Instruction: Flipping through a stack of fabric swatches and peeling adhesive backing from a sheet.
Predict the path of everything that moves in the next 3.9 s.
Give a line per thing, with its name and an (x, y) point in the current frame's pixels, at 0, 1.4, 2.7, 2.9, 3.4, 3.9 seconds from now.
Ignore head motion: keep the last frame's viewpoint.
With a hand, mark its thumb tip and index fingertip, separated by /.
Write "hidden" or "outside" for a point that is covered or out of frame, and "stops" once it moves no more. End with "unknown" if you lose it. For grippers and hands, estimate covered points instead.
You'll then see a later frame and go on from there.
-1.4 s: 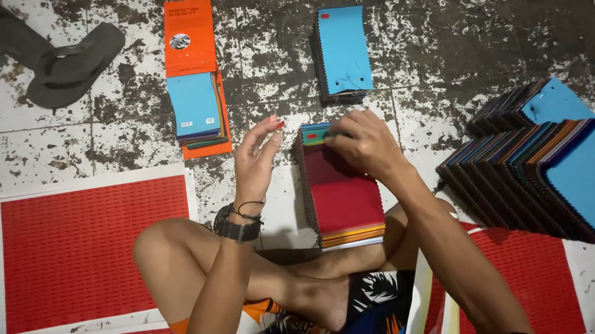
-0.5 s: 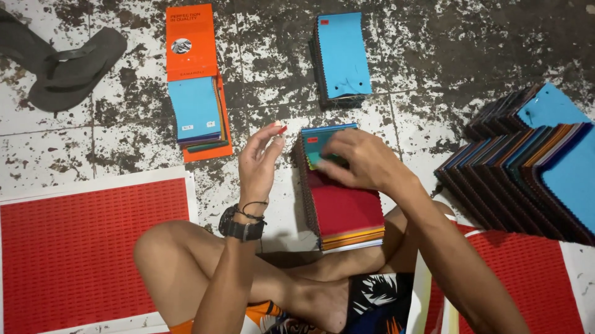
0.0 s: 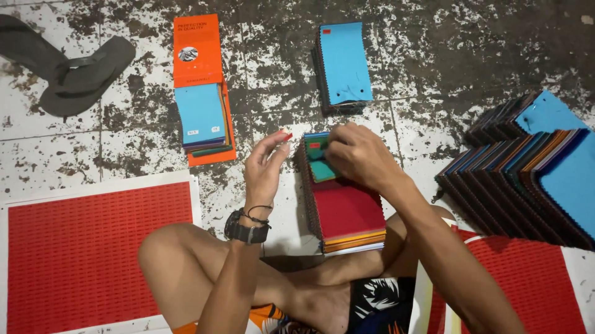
small red sticker: (287, 136) (311, 152) hidden hidden hidden hidden
left hand: (287, 144)/(286, 135) (283, 141)/(306, 146) (293, 156)/(313, 151) (294, 158)/(313, 152) (271, 153)/(284, 131) (282, 149)/(286, 124)
right hand: (329, 155)/(330, 157) (321, 155)/(318, 153) (322, 150)/(323, 150) (329, 146)/(326, 134) (326, 144)/(330, 144) (321, 168)/(323, 158)

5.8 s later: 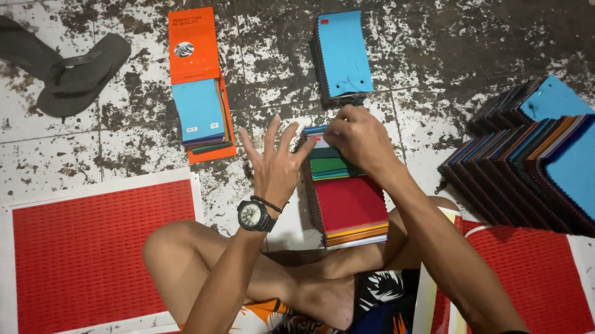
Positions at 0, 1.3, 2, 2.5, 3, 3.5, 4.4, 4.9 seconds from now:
small red sticker: hidden (302, 143) (318, 141) (316, 140) (318, 139) hidden hidden hidden
small red sticker: hidden hidden hidden hidden hidden (304, 146) (316, 142) (315, 140)
left hand: (294, 150)/(310, 145) (281, 146)/(284, 121) (286, 152)/(297, 133) (288, 152)/(309, 144) (292, 151)/(311, 143) (282, 140)/(276, 113) (284, 145)/(294, 136) (290, 149)/(311, 145)
right hand: (330, 141)/(331, 135) (328, 162)/(322, 158) (327, 144)/(325, 146) (325, 142)/(325, 145) (330, 138)/(332, 139) (327, 163)/(323, 155) (321, 143)/(319, 144) (322, 144)/(321, 146)

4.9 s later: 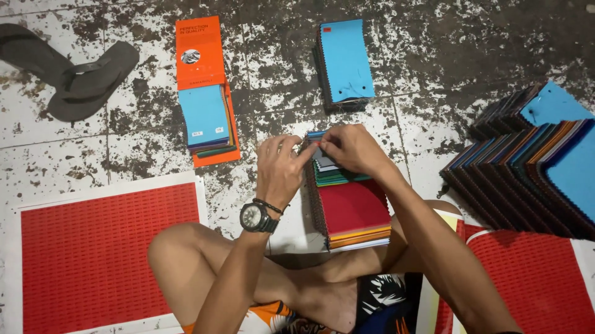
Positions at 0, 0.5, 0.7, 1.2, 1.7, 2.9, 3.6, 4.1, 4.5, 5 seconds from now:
left hand: (293, 152)/(313, 148) (298, 154)/(312, 146) (287, 158)/(299, 140) (298, 140)/(293, 119) (323, 145)/(321, 112) (315, 146)/(305, 130) (317, 145)/(312, 131) (321, 147)/(318, 144) (314, 147)/(320, 133) (319, 160)/(315, 130)
right hand: (324, 147)/(323, 149) (329, 140)/(333, 139) (329, 137)/(336, 141) (338, 168)/(336, 167) (329, 154)/(326, 153) (323, 148)/(324, 151) (334, 138)/(340, 139) (340, 139)/(341, 140) (360, 182)/(321, 131) (344, 155)/(334, 130)

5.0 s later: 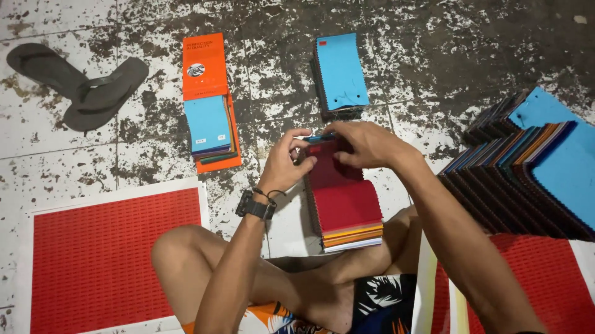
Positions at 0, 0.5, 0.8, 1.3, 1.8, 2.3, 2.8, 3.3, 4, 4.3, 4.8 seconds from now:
left hand: (314, 163)/(310, 135) (313, 156)/(317, 166) (310, 166)/(308, 143) (327, 190)/(306, 176) (327, 202)/(304, 171) (329, 196)/(319, 167) (334, 183)/(331, 184) (339, 178)/(334, 170) (411, 241)/(420, 235) (429, 274)/(442, 243) (432, 270)/(437, 242)
right hand: (337, 157)/(327, 134) (361, 210)/(352, 201) (340, 237)/(343, 212) (385, 168)/(371, 157) (353, 184)/(365, 155) (362, 179)/(368, 154) (382, 172)/(353, 167) (381, 181)/(363, 169) (446, 255)/(451, 248) (436, 247)/(445, 246) (445, 252)/(454, 250)

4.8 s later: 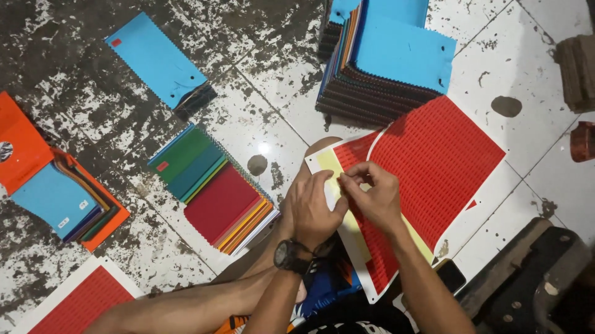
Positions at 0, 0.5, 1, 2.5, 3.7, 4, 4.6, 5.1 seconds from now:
left hand: (342, 200)/(333, 173) (353, 199)/(348, 186) (336, 188)/(331, 172) (337, 190)/(328, 165) (340, 180)/(320, 166) (339, 180)/(322, 164) (356, 196)/(340, 163) (344, 191)/(318, 162)
right hand: (341, 179)/(347, 172) (361, 204)/(347, 163) (349, 183)/(350, 173) (357, 195)/(354, 179) (337, 182)/(347, 178) (335, 181)/(342, 182) (361, 206)/(354, 181) (369, 186)/(360, 178)

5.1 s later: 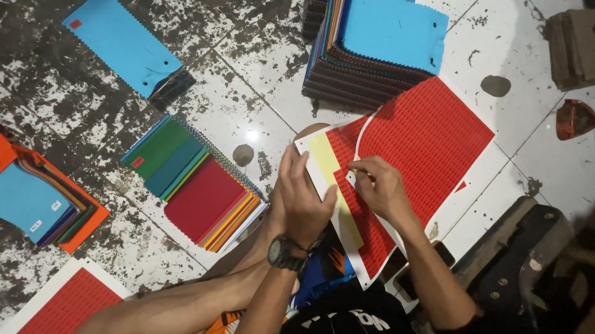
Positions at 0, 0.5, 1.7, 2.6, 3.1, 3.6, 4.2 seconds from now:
stack of multicolored fabric swatches: (192, 184) (192, 184) (192, 184) (213, 183) (204, 183) stops
small red sticker: hidden hidden hidden (98, 194) (90, 169) (106, 163) (114, 159)
left hand: (335, 182)/(307, 153) (344, 182)/(304, 154) (339, 202)/(300, 160) (50, 213)/(82, 190) (103, 180)/(95, 171) (140, 176)/(107, 167) (150, 173)/(118, 163)
right hand: (361, 174)/(351, 167) (346, 176)/(344, 169) (340, 196)/(332, 179) (162, 153)/(154, 143) (159, 158)/(169, 160) (162, 153)/(153, 151) (144, 163)/(148, 159)

